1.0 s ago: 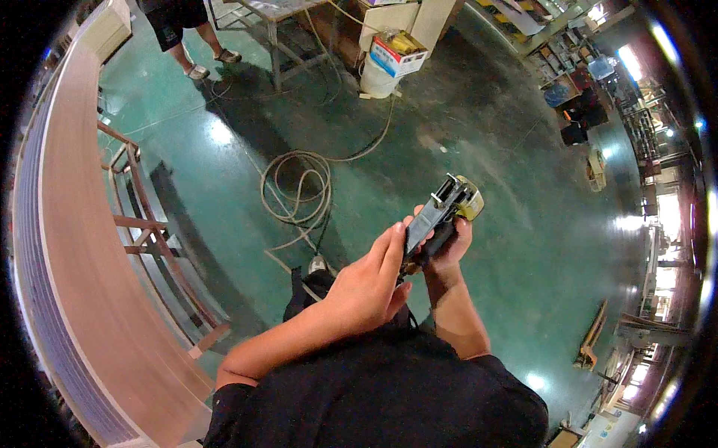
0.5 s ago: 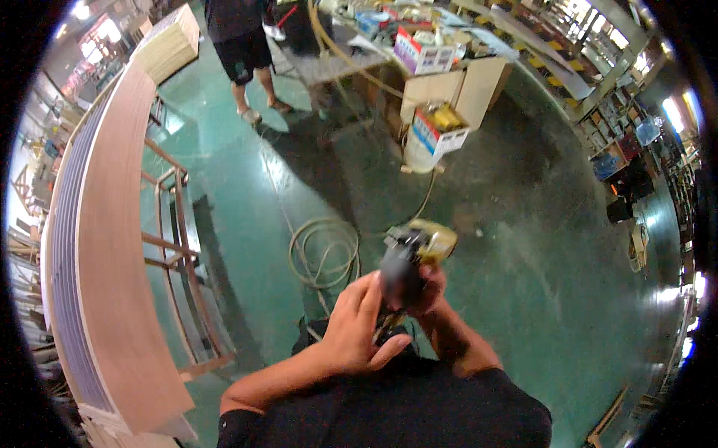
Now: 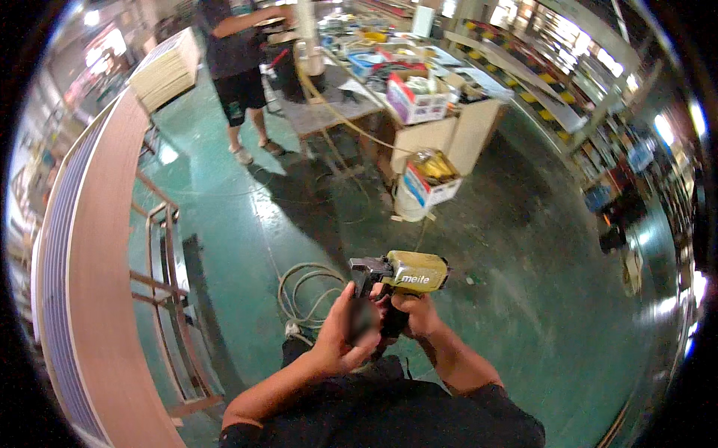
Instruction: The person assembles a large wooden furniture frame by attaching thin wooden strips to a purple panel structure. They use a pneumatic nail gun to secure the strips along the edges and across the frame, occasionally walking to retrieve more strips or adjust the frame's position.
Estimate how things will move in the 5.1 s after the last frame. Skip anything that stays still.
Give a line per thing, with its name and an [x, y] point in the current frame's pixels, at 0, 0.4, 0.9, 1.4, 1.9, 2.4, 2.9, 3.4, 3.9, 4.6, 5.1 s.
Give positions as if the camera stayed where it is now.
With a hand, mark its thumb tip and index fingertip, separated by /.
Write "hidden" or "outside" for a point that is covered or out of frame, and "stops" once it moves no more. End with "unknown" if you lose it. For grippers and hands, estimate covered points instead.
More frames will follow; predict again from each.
yellow pneumatic nail gun: [396, 286] [282, 233] [288, 170] [344, 118] [353, 107] [353, 106] [360, 112] [359, 120] [298, 146] [250, 190] [267, 201]
left hand: [376, 329]/[366, 298] [297, 261]/[297, 261] [253, 248]/[257, 250] [251, 320]/[253, 325] [249, 276]/[252, 280] [230, 242]/[232, 240] [249, 256]/[249, 258] [269, 261]/[268, 264] [268, 226]/[269, 232] [257, 276]/[259, 280] [158, 275]/[159, 280]
right hand: [388, 305]/[378, 291] [293, 248]/[305, 241] [295, 168]/[297, 177] [347, 122]/[347, 131] [339, 135]/[350, 130] [333, 137]/[341, 137] [364, 130]/[378, 126] [364, 132]/[369, 134] [312, 149]/[310, 147] [255, 185]/[254, 186] [277, 204]/[276, 204]

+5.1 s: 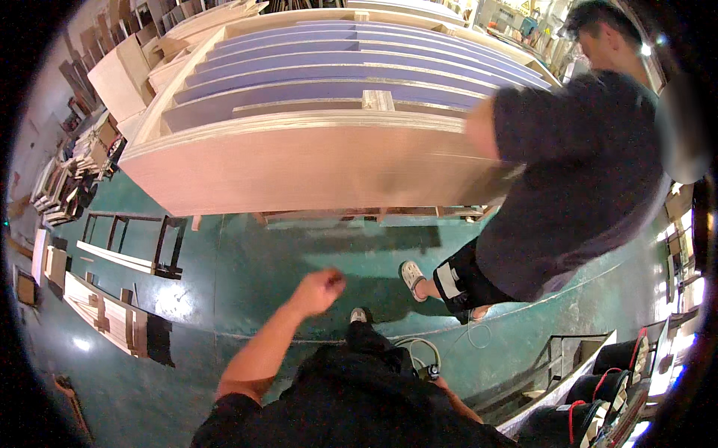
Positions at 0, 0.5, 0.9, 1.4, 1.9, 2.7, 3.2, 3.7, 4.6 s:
yellow pneumatic nail gun: [430, 373] [426, 341] [422, 338] [430, 322] [438, 295] [492, 115] [477, 104] [452, 113] [440, 113]
small plywood block: [378, 101] [375, 105] [386, 116] [370, 124] [346, 138] [395, 146] [406, 166] [413, 171] [420, 164]
left hand: [343, 286]/[339, 281] [377, 99]/[374, 91] [364, 106]/[366, 110] [333, 111]/[370, 107] [266, 256]/[270, 253] [362, 130]/[378, 104] [372, 117]/[395, 110] [374, 118]/[397, 109] [369, 122]/[392, 112]
right hand: [423, 381]/[425, 376] [420, 342]/[421, 342] [417, 343]/[419, 343] [426, 329]/[430, 328] [437, 301]/[435, 299] [481, 120]/[467, 100] [453, 98]/[446, 93] [426, 99]/[422, 99] [416, 101]/[404, 93]

